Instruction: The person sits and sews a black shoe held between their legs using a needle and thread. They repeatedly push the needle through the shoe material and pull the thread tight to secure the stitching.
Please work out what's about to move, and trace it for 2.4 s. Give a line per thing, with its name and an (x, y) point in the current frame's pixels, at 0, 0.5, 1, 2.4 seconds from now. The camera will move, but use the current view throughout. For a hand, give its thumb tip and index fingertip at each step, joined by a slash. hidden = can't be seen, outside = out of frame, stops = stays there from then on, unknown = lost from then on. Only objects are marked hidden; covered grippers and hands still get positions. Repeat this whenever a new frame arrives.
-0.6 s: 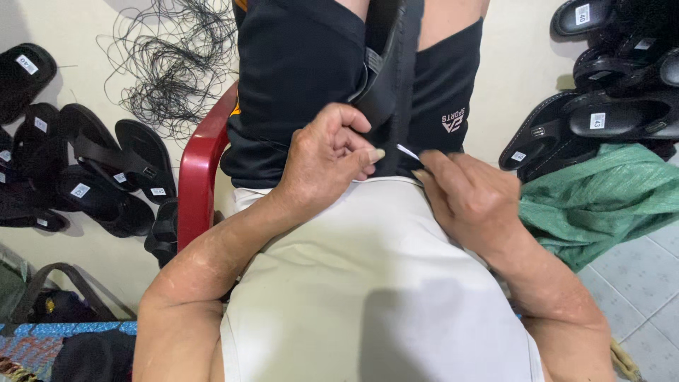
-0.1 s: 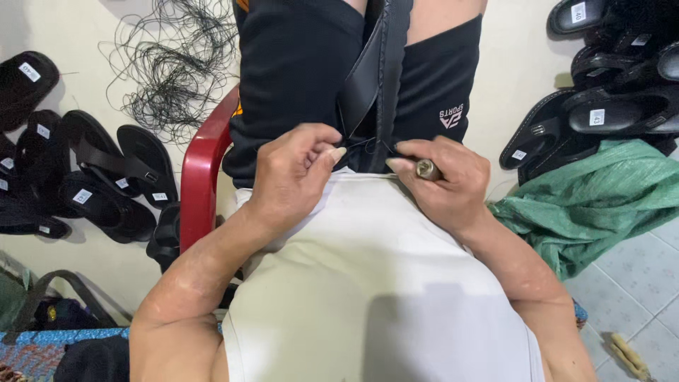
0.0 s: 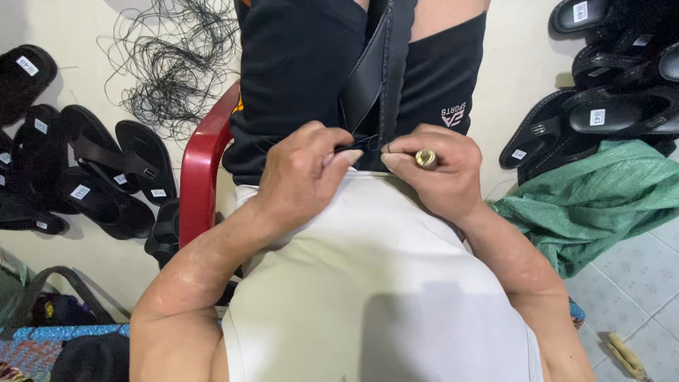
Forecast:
sewing awl with metal-collared handle: (425, 158) (472, 140) (405, 160) (475, 111)
black stitching thread: (367, 142) (363, 143) (349, 151) hidden
left hand: (353, 152)/(353, 140) (354, 150)/(346, 140) (355, 161)/(351, 167) (350, 133)/(353, 151)
right hand: (383, 153)/(387, 153) (430, 164)/(427, 164) (375, 165)/(366, 151) (449, 108)/(424, 122)

